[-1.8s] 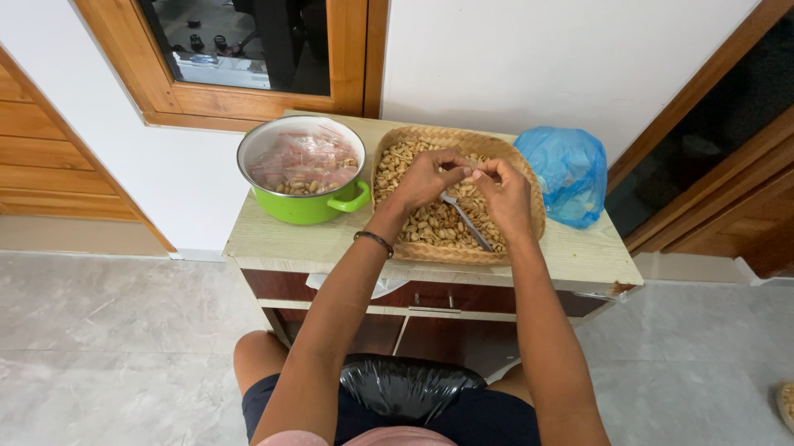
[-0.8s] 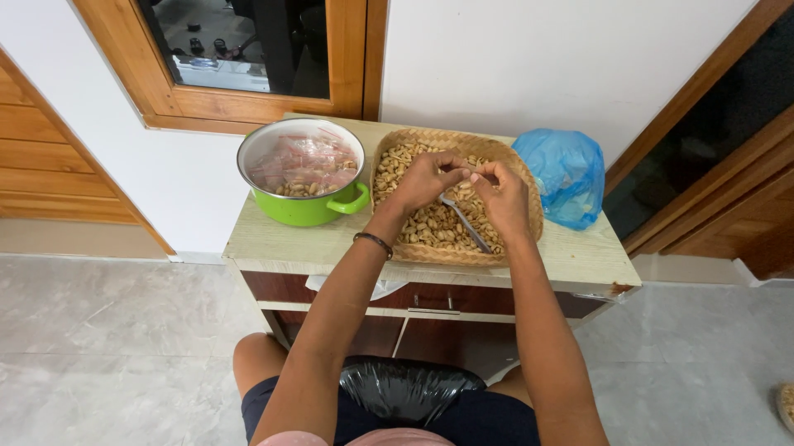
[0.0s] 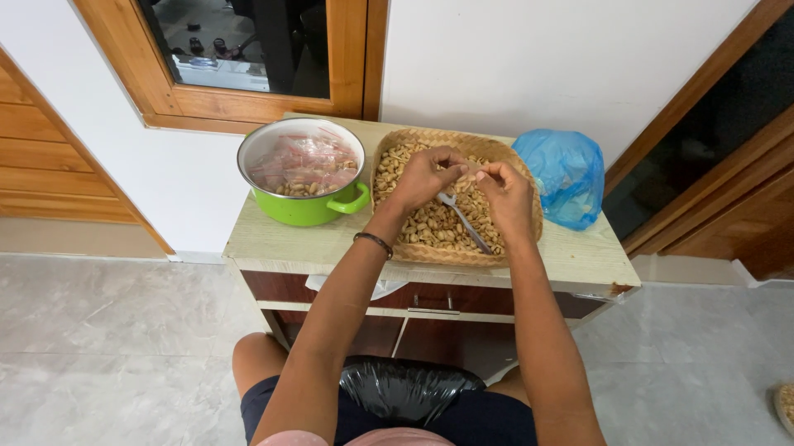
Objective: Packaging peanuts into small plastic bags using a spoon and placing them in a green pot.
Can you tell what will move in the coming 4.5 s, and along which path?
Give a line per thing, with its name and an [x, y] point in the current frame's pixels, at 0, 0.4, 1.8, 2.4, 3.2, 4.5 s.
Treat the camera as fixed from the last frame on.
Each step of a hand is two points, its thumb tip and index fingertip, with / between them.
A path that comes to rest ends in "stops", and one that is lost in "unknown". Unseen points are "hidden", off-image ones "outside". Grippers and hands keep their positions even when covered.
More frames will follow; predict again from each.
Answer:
small clear plastic bag of peanuts: [465, 182] [469, 180] [316, 168] [296, 144] [289, 149] [303, 158]
left hand: [466, 170]/[469, 163] [469, 169]/[469, 163] [309, 151]/[308, 158] [294, 127]/[292, 136] [281, 125]/[283, 109] [305, 141]/[310, 133]
right hand: [480, 176]/[477, 172] [493, 172]/[490, 163] [542, 221]/[534, 213] [542, 221]/[532, 213] [326, 178]/[334, 159] [329, 181]/[323, 181]

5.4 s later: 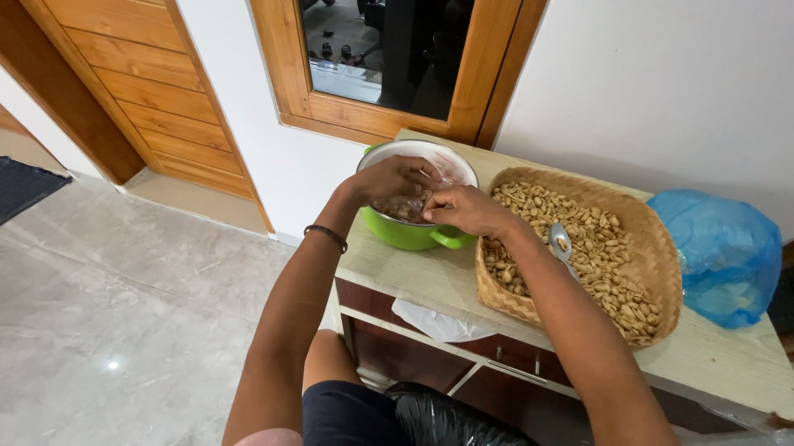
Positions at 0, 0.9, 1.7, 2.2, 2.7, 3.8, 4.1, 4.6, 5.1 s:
small clear plastic bag of peanuts: [416, 201] [421, 197] [418, 200] [432, 199] [429, 202] [471, 163] stops
left hand: [416, 193]/[440, 182] [414, 184]/[417, 172] [404, 188]/[409, 179] [422, 199]/[420, 188] [425, 194]/[426, 191] [450, 222]/[454, 220] [442, 195]/[450, 193] [446, 205]/[449, 206] [446, 205]/[452, 188]
right hand: [424, 218]/[424, 218] [435, 215]/[437, 214] [435, 207]/[435, 204] [441, 201]/[438, 196] [439, 191]/[440, 188] [480, 156]/[478, 160] stops

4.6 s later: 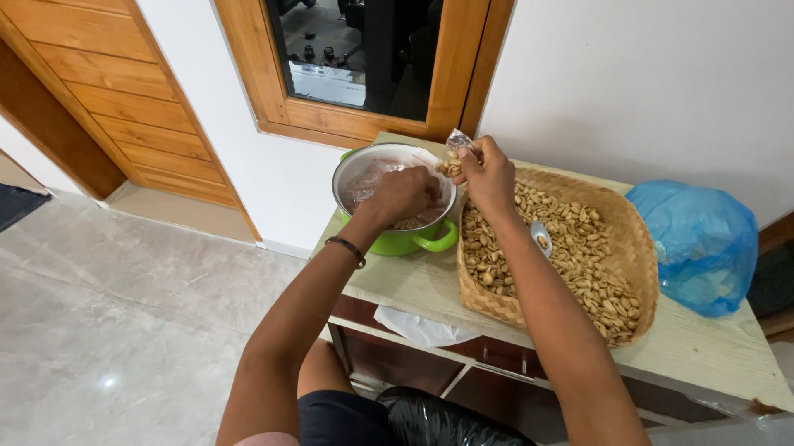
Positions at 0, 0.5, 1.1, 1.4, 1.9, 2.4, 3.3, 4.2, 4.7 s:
small clear plastic bag of peanuts: [454, 156] [452, 154] [452, 160] [448, 160] [449, 161] [448, 162] [448, 163] [441, 177] [442, 193]
left hand: [429, 202]/[432, 203] [428, 202]/[433, 185] [429, 207]/[433, 201] [432, 203]/[438, 196] [425, 196]/[430, 194] [428, 204]/[432, 196] [420, 183]/[421, 180] [429, 198]/[431, 198] [431, 198]/[430, 197]
right hand: [463, 151]/[462, 158] [461, 152]/[459, 157] [457, 158]/[457, 160] [454, 161]/[452, 162] [455, 159]/[455, 162] [455, 161]/[453, 163] [454, 160]/[454, 163] [446, 175]/[448, 163] [447, 190]/[440, 189]

